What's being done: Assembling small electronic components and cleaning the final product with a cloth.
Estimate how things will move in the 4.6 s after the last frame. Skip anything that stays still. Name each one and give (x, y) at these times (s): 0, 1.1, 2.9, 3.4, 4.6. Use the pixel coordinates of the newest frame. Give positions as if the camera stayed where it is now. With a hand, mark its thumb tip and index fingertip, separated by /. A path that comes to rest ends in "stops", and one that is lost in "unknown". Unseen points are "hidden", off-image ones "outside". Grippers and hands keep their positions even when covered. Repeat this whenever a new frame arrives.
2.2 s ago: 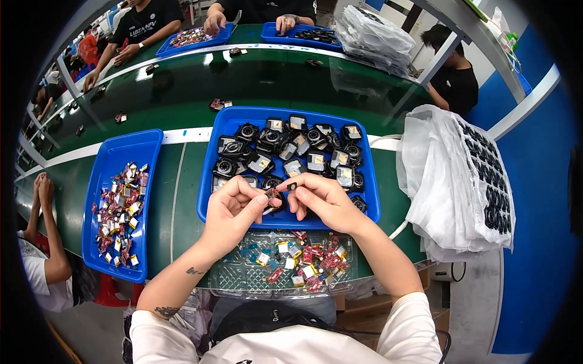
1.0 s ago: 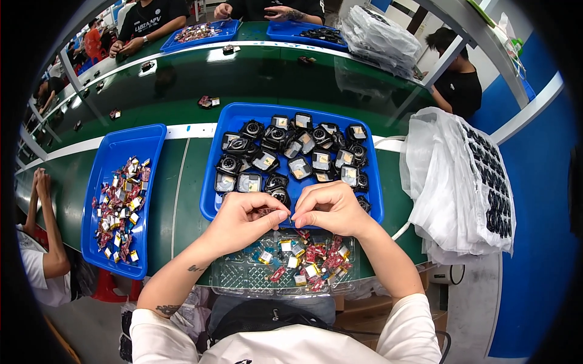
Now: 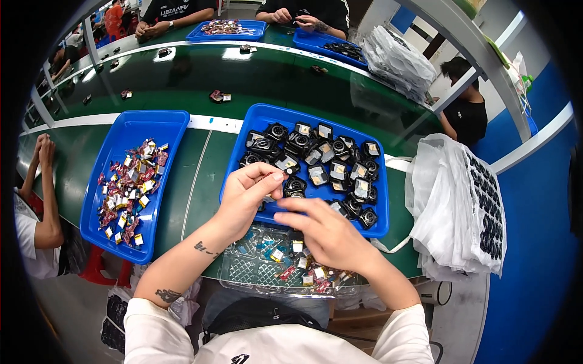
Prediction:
black smartwatch case: hidden (320, 205) (329, 199) (330, 200) (289, 105)
red circuit board with battery: hidden (291, 207) (315, 202) (317, 202) (292, 108)
left hand: (277, 175)/(283, 177) (295, 209)/(296, 207) (299, 209)/(299, 205) (298, 204)/(299, 201) (284, 100)/(277, 100)
right hand: (306, 231)/(286, 217) (302, 215)/(296, 205) (315, 201)/(311, 188) (315, 203)/(311, 187) (301, 235)/(293, 229)

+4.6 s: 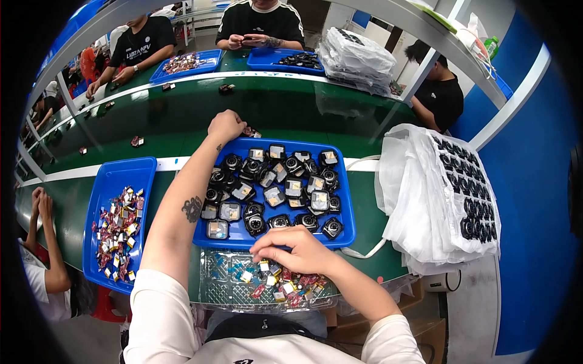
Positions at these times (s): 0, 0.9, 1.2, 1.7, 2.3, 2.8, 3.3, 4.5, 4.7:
black smartwatch case: (248, 131) (165, 136) stops
red circuit board with battery: (252, 133) (215, 142) stops
left hand: (245, 126)/(239, 127) (235, 250)/(236, 242) (235, 252)/(237, 245) (234, 254)/(236, 248) (233, 254)/(236, 248) (236, 255)/(237, 246) (237, 255)/(239, 248) (354, 70)/(360, 56) (467, 38)/(460, 30)
right hand: (264, 255)/(256, 250) (332, 233)/(284, 189) (366, 268)/(284, 205) (406, 292)/(294, 219) (411, 311)/(290, 207) (373, 353)/(293, 203) (354, 355)/(295, 205) (372, 263)/(399, 182) (383, 257)/(399, 181)

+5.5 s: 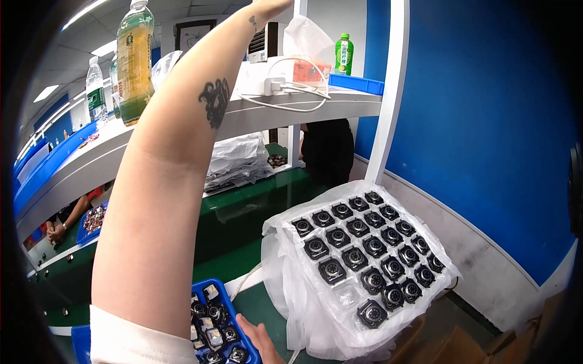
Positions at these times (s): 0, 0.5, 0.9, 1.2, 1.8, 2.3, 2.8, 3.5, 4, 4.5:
black smartwatch case: (97, 306) (97, 306) (97, 306) (97, 306) (97, 306) (97, 306) (97, 306) (97, 306) (88, 304) outside
red circuit board with battery: (91, 323) (91, 323) (91, 323) (91, 323) (91, 323) (91, 323) (91, 323) (91, 323) (90, 311) hidden
white tissue: (306, 38) outside outside outside outside outside outside outside outside outside
left hand: outside outside outside outside outside outside outside outside/(123, 356) (88, 307)/(84, 308) unknown
right hand: outside/(248, 328) outside/(265, 320) outside/(242, 340) outside outside outside outside outside outside outside

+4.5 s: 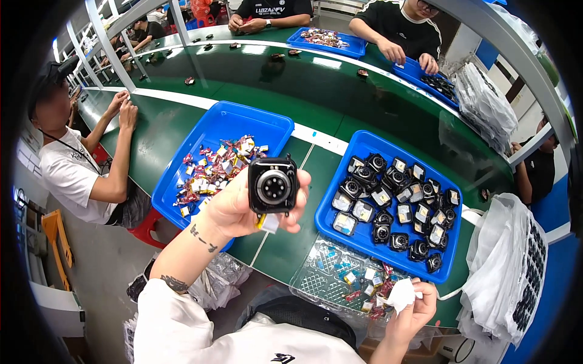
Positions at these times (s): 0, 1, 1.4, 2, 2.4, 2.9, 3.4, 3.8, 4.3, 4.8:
black smartwatch case: (272, 186) (281, 231) (287, 237) (313, 242) (326, 246) (330, 273) (337, 272) (333, 284) (338, 168) (293, 103)
red circuit board with battery: (268, 221) hidden hidden hidden hidden hidden hidden (317, 285) hidden hidden
white tissue: (401, 295) (399, 307) (397, 303) (391, 280) (355, 257) (351, 288) (349, 290) (347, 296) (408, 291) (412, 309)
left hand: (227, 192)/(302, 169) (222, 246)/(316, 224) (223, 251)/(321, 230) (285, 263)/(342, 234) (324, 268)/(348, 251) (323, 302)/(345, 275) (331, 296)/(348, 281) (329, 306)/(346, 289) (332, 193)/(330, 170) (296, 110)/(289, 95)
right hand: (409, 294)/(411, 290) (407, 304)/(406, 300) (405, 301)/(408, 295) (388, 289)/(407, 279) (348, 284)/(355, 269) (337, 302)/(352, 285) (343, 295)/(357, 277) (341, 297)/(349, 282) (403, 290)/(410, 280) (415, 308)/(422, 305)

